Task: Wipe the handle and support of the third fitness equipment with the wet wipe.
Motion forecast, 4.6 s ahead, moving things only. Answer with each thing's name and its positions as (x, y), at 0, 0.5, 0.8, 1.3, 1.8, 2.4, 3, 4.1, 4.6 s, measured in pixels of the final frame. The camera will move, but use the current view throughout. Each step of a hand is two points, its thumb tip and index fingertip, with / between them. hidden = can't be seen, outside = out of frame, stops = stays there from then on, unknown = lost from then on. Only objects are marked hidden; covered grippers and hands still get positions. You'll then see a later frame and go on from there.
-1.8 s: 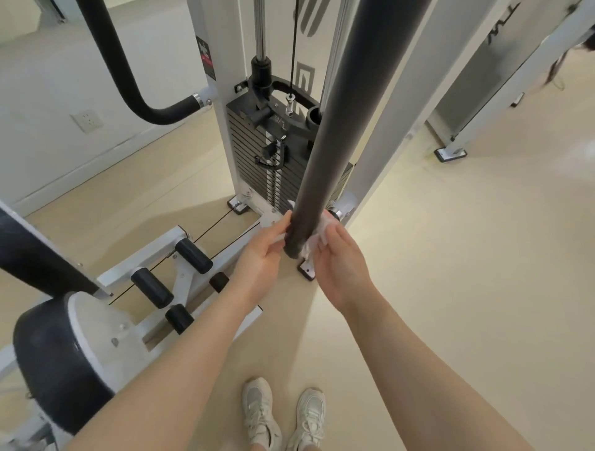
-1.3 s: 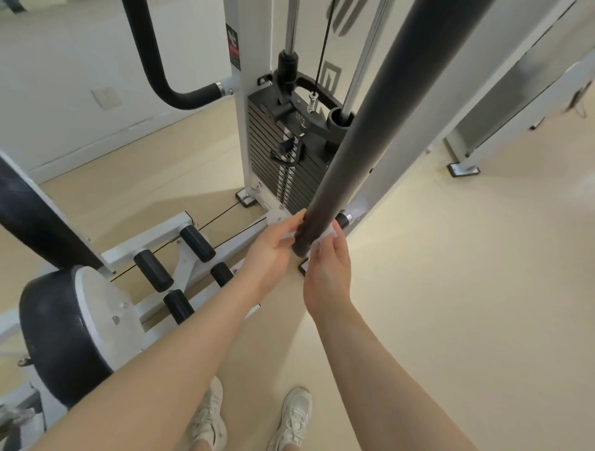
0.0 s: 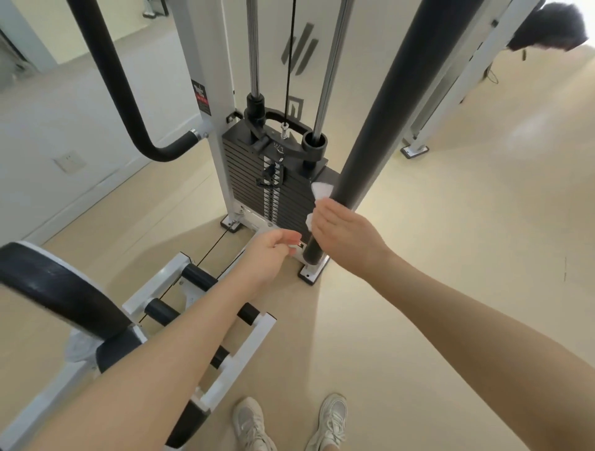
white wet wipe: (320, 196) (353, 232) (365, 203) (356, 207) (332, 247) (340, 239) (297, 233) (339, 242) (361, 200)
left hand: (284, 248)/(302, 234) (303, 227)/(311, 198) (326, 220)/(335, 195) (315, 227)/(330, 199) (308, 255)/(324, 227) (306, 254)/(316, 229) (282, 271)/(290, 238) (305, 236)/(311, 198) (321, 233)/(330, 222)
right hand: (331, 239)/(321, 223) (369, 240)/(355, 238) (367, 204)/(367, 197) (355, 197)/(346, 199) (329, 246)/(325, 246) (342, 240)/(337, 227) (305, 261)/(303, 248) (358, 250)/(339, 245) (362, 202)/(346, 189)

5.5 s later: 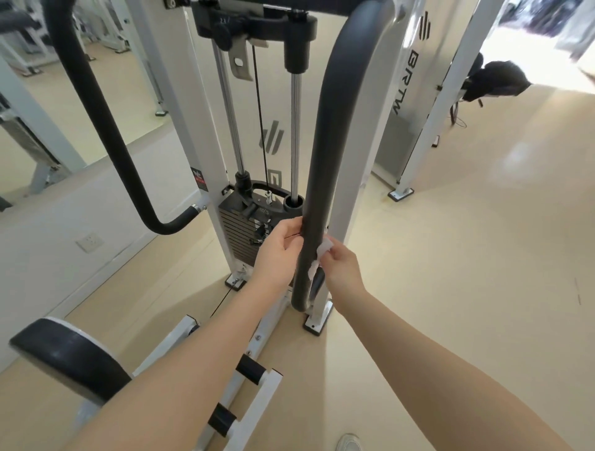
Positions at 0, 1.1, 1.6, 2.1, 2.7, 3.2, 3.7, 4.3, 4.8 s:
white wet wipe: (322, 251) (287, 225) (292, 196) (344, 228) (339, 203) (339, 198) (347, 163) (302, 166) (335, 117)
left hand: (303, 235)/(310, 219) (273, 252)/(277, 231) (286, 238)/(284, 214) (300, 229)/(300, 209) (311, 219)/(309, 204) (313, 216)/(309, 203) (305, 186)/(308, 165) (282, 208)/(292, 184) (305, 142)/(307, 106)
right hand: (321, 239)/(312, 230) (318, 225)/(312, 229) (310, 201)/(308, 207) (351, 230)/(341, 211) (334, 195)/(322, 198) (333, 190)/(322, 190) (347, 165)/(343, 144) (336, 176)/(311, 149) (356, 110)/(350, 90)

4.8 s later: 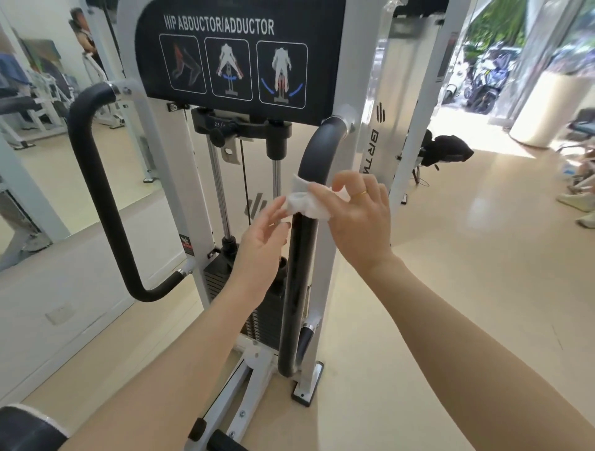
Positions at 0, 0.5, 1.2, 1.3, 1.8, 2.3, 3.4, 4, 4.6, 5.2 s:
white wet wipe: (309, 201) (324, 139) (298, 157) (296, 156) (316, 120) (321, 132) (288, 190) (312, 233) (313, 270) (263, 334)
left hand: (286, 220)/(287, 193) (308, 170)/(308, 140) (314, 174)/(318, 156) (312, 175)/(316, 158) (309, 177)/(316, 147) (308, 178)/(315, 149) (267, 181)/(297, 176) (288, 241)/(296, 221) (292, 266)/(297, 239) (258, 292)/(269, 288)
right hand: (325, 195)/(319, 182) (319, 166)/(316, 144) (304, 156)/(298, 158) (302, 153)/(295, 159) (322, 106)/(316, 116) (336, 128)/(326, 123) (312, 195)/(301, 193) (318, 238)/(311, 241) (311, 250)/(306, 255) (257, 322)/(255, 319)

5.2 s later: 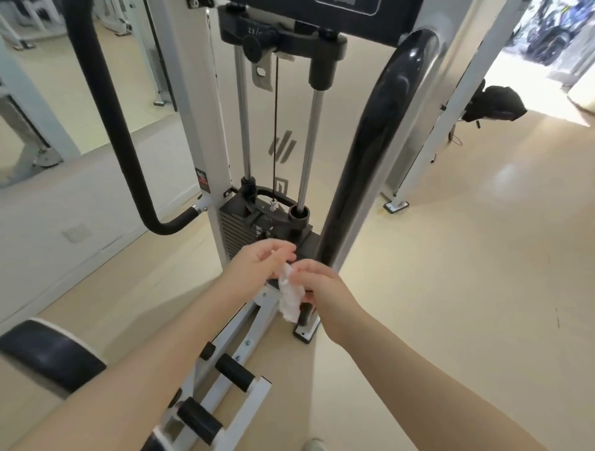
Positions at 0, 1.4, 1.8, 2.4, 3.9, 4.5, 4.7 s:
white wet wipe: (290, 293) (193, 238) (182, 215) (182, 217) (190, 202) (181, 212) (169, 228)
left hand: (289, 248)/(301, 244) (167, 212)/(175, 212) (168, 193)/(179, 197) (164, 223)/(175, 218) (151, 212)/(144, 197) stops

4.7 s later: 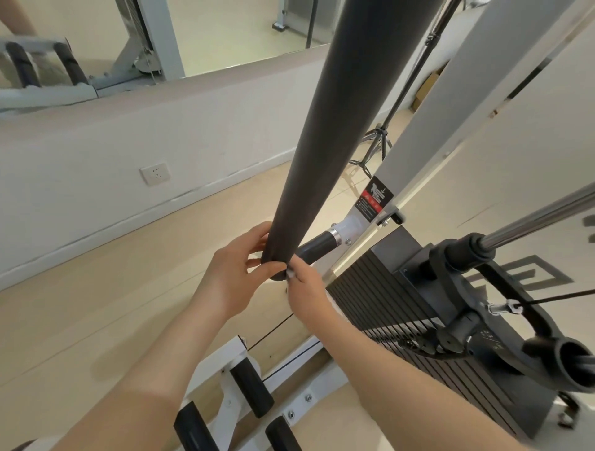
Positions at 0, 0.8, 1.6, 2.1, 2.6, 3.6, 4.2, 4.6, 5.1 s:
white wet wipe: (291, 273) (307, 293) (297, 285) (291, 274) (291, 266) (292, 263) (324, 264) (302, 278) (291, 293)
left hand: (279, 261)/(284, 227) (273, 263)/(276, 222) (271, 265)/(275, 226) (264, 257)/(276, 227) (264, 257)/(275, 227) (264, 257)/(275, 229) (261, 257)/(275, 229) (262, 260)/(275, 231) (265, 270)/(270, 234)
right hand: (283, 267)/(262, 256) (316, 299)/(311, 277) (304, 272)/(299, 270) (291, 256)/(277, 241) (296, 238)/(271, 240) (306, 249)/(287, 243) (330, 282)/(339, 282) (308, 273)/(304, 271) (300, 282)/(293, 282)

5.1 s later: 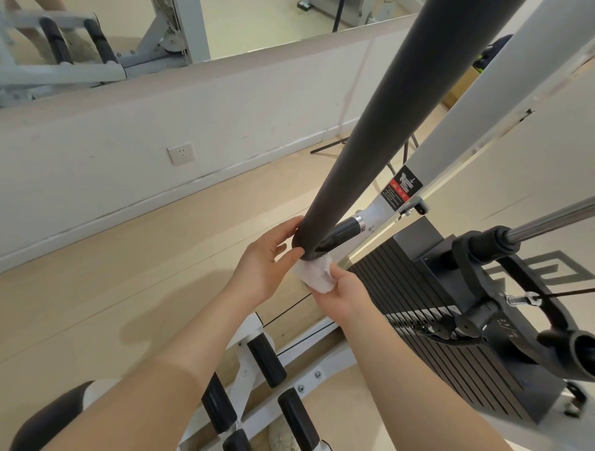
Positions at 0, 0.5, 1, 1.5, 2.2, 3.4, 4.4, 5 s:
white wet wipe: (315, 273) (294, 296) (301, 290) (325, 263) (322, 261) (347, 226) (329, 298) (315, 224)
left hand: (297, 249)/(304, 216) (288, 302)/(291, 301) (280, 314)/(304, 280) (298, 250)/(297, 211) (300, 245)/(305, 215) (299, 245)/(310, 202) (323, 291)/(325, 281) (293, 192)/(299, 192)
right hand: (325, 263)/(318, 263) (308, 298)/(302, 299) (314, 281)/(305, 282) (333, 258)/(332, 256) (316, 261)/(321, 263) (334, 242)/(318, 223) (327, 248)/(330, 250) (358, 192)/(348, 189)

